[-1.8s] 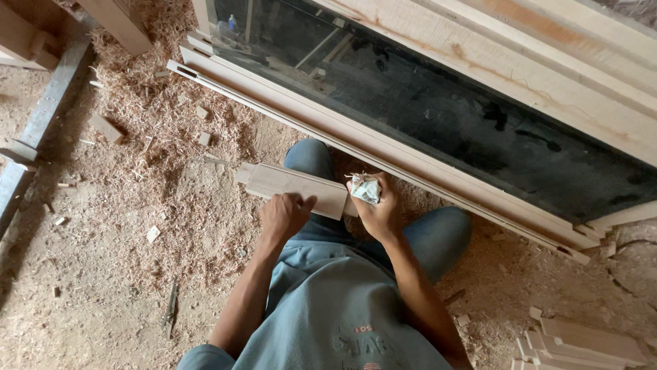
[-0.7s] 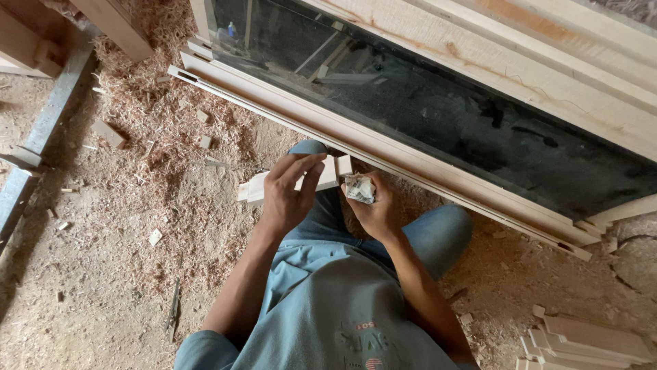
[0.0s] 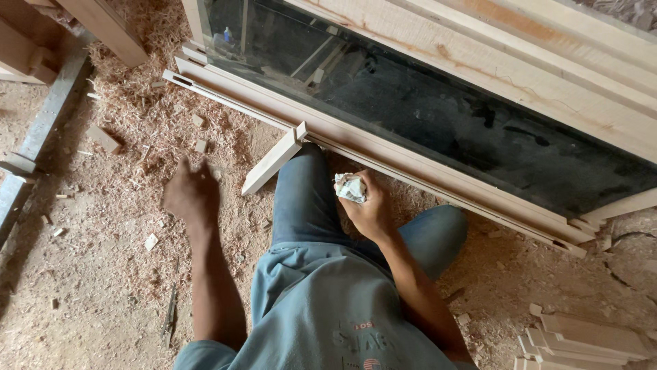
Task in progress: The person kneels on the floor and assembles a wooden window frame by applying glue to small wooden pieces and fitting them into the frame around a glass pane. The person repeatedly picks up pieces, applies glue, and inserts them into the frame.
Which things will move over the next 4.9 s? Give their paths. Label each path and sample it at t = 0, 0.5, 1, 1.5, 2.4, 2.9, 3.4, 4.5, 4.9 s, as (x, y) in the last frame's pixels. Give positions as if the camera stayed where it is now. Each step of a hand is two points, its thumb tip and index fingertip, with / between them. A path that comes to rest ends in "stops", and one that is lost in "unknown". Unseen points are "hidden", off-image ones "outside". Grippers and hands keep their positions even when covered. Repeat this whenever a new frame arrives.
white and blue glue pouch: (350, 188) (352, 178) (358, 182) (360, 181) (366, 174) (367, 170) (361, 177) (368, 164) (359, 171)
short wooden piece with tenons: (274, 159) (274, 159) (264, 149) (240, 103) (273, 111) (293, 110) (308, 113) (334, 148) (335, 147)
left hand: (205, 163)/(190, 167) (235, 194)/(239, 202) (256, 156)/(263, 159) (244, 119)/(248, 84) (289, 124)/(291, 87) (288, 119)/(297, 85) (290, 115)/(297, 82) (292, 131)/(313, 124) (295, 133)/(314, 125)
right hand: (337, 190)/(346, 181) (345, 187)/(346, 172) (354, 192)/(359, 178) (373, 188)/(363, 176) (361, 178)/(368, 169) (355, 178)/(368, 164) (351, 184)/(363, 165) (364, 164)/(372, 152) (357, 169)/(364, 160)

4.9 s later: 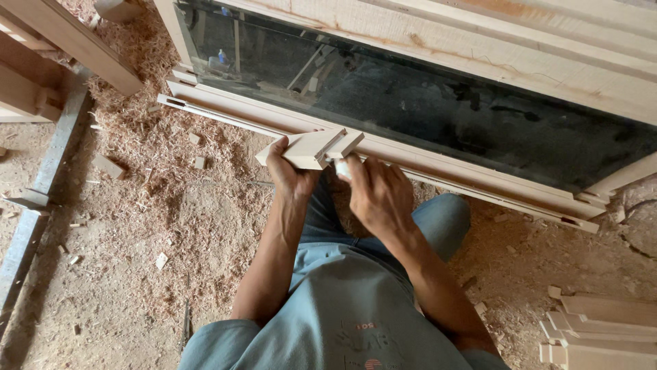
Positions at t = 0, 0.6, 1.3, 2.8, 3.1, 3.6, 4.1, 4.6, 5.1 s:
white and blue glue pouch: (346, 170) (374, 175) (368, 161) (378, 179) (392, 159) (399, 177) (384, 198) (441, 177) (425, 187)
short wooden piece with tenons: (308, 148) (294, 147) (316, 142) (297, 149) (276, 147) (267, 138) (275, 139) (267, 127) (210, 131)
left hand: (284, 140)/(303, 130) (275, 137)/(286, 120) (311, 174)/(314, 124) (303, 167)/(316, 126) (280, 168)/(323, 133) (282, 155)/(323, 132) (283, 159)/(323, 132) (260, 131)/(286, 111) (181, 124)/(197, 113)
right hand: (344, 167)/(350, 158) (372, 176)/(372, 160) (370, 161)/(374, 145) (384, 171)/(380, 156) (401, 157)/(387, 141) (380, 174)/(366, 165) (380, 196)/(368, 186) (446, 178)/(440, 156) (416, 187)/(418, 173)

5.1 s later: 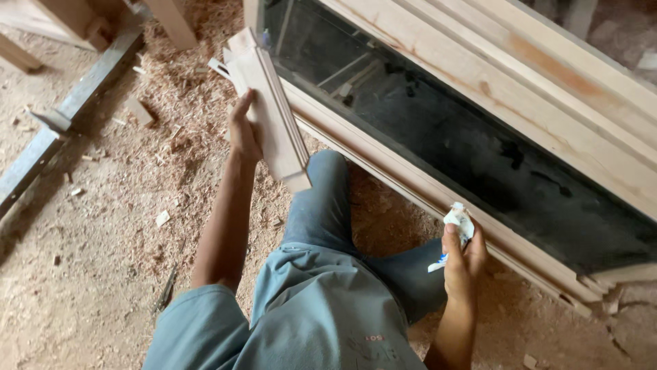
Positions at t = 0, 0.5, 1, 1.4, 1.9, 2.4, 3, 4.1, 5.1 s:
white and blue glue pouch: (457, 228) (424, 196) (408, 110) (403, 100) (405, 86) (410, 97) (400, 106) (397, 100) (389, 107)
short wooden piece with tenons: (268, 110) (183, 87) outside outside outside outside outside outside outside
long dark glass pane: (441, 134) (441, 134) (441, 134) (441, 134) (423, 122) (425, 138) (428, 143) stops
left hand: (247, 95)/(261, 89) (185, 78)/(159, 83) outside outside outside outside outside outside outside
right hand: (449, 225)/(453, 213) (406, 193)/(419, 182) (409, 108)/(419, 103) (401, 95)/(411, 95) (405, 90)/(413, 83) (408, 100)/(416, 95) (399, 112)/(406, 101) (395, 105)/(402, 96) (391, 110)/(397, 99)

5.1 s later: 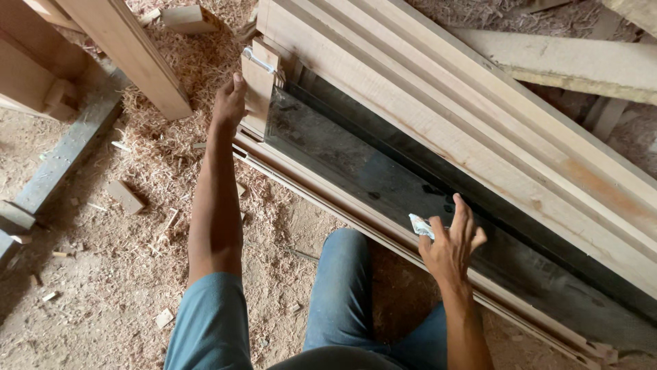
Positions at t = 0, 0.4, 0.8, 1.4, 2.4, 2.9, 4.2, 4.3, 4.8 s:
white and blue glue pouch: (423, 228) (423, 230) (422, 233) (423, 224) (429, 207) (431, 199) outside outside outside
short wooden piece with tenons: (259, 87) (257, 82) (255, 83) (248, 85) (266, 77) (267, 71) stops
long dark glass pane: (436, 231) (433, 237) (428, 238) (431, 232) (438, 222) (433, 215) (405, 178) stops
left hand: (236, 72)/(243, 77) (236, 74)/(241, 76) (232, 74)/(244, 93) (229, 78)/(240, 82) (219, 73)/(245, 76) (268, 172)/(270, 170) (417, 302)/(416, 290) (412, 303)/(410, 291) (429, 316)/(429, 306)
right hand: (425, 231)/(432, 221) (426, 233)/(432, 221) (423, 234)/(431, 223) (430, 232)/(433, 216) (429, 216)/(435, 201) (430, 207)/(437, 194) outside outside outside

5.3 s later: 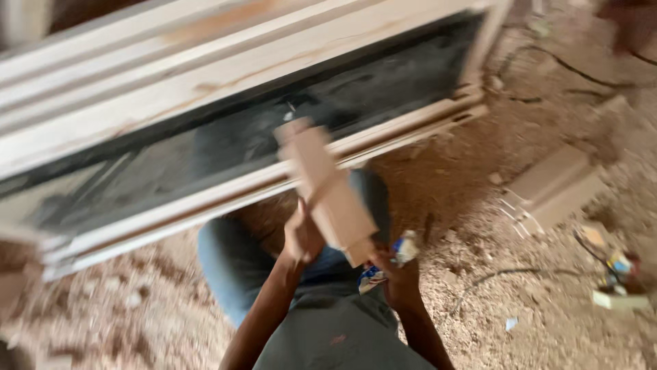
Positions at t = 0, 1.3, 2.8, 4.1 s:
white and blue glue pouch: (396, 258) (232, 235) (254, 239) (230, 266)
short wooden piece with tenons: (328, 192) (225, 273) (228, 284) (230, 286)
left hand: (304, 205)/(328, 191) (229, 304)/(233, 255) (213, 279)/(226, 268) (213, 263)/(240, 262)
right hand: (382, 251)/(382, 247) (222, 240)/(234, 223) (249, 236)/(263, 231) (225, 277)/(244, 259)

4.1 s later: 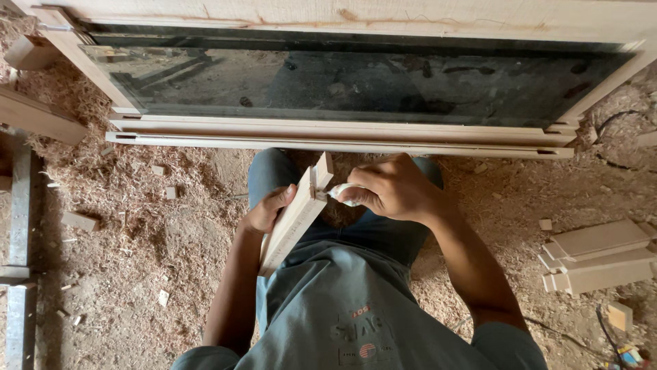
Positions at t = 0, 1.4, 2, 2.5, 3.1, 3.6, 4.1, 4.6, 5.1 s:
white and blue glue pouch: (346, 193) (306, 209) (282, 207) (297, 196) (292, 180) (290, 177) (297, 171) (307, 170) (344, 162)
short wooden piece with tenons: (296, 216) (220, 159) (241, 152) (239, 150) (237, 157) (229, 158) (221, 153) (218, 154) (202, 142)
left hand: (292, 188)/(308, 198) (218, 133)/(224, 137) (236, 133)/(246, 132) (234, 128)/(242, 130) (209, 158)/(231, 146) (198, 157)/(215, 145) (191, 159)/(185, 144) (185, 164)/(177, 145) (171, 161)/(190, 134)
right hand: (342, 201)/(357, 192) (307, 208)/(315, 202) (271, 212)/(292, 202) (287, 197)/(302, 192) (299, 180)/(300, 177) (291, 176)/(299, 174) (295, 169)/(306, 171) (310, 169)/(316, 169) (337, 152)/(333, 148)

